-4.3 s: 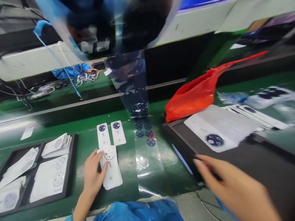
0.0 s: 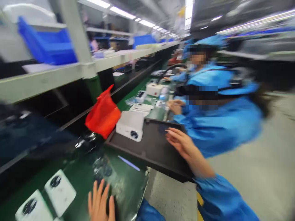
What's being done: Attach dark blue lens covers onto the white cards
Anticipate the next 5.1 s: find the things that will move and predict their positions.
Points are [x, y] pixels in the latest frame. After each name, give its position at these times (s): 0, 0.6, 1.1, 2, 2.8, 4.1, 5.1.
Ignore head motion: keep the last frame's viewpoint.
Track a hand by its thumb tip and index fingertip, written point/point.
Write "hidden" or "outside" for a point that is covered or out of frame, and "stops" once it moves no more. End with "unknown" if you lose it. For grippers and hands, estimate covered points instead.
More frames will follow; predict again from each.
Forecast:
dark blue lens cover: [162, 130] outside outside outside outside stops
left hand: [109, 199]/[110, 187] outside outside outside outside outside outside
right hand: [166, 133]/[168, 130] outside/[105, 218] outside outside outside stops

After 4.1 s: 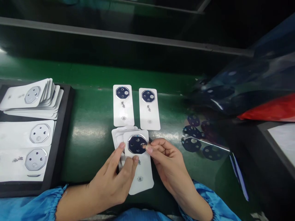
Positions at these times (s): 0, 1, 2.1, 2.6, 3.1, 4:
right hand: [148, 146]/[151, 145] [148, 145]/[152, 144] [147, 145]/[152, 145] [147, 145]/[151, 145] [142, 144]/[152, 140] [140, 138]/[139, 130]

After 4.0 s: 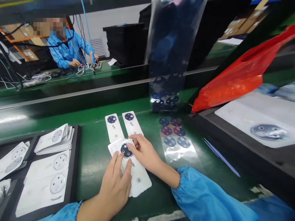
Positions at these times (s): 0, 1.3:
white card: [132, 167] [130, 129]
dark blue lens cover: [127, 150] [132, 119]
left hand: [125, 175]/[131, 162] [136, 188]/[136, 168]
right hand: [129, 145]/[128, 140] [141, 136]/[136, 134]

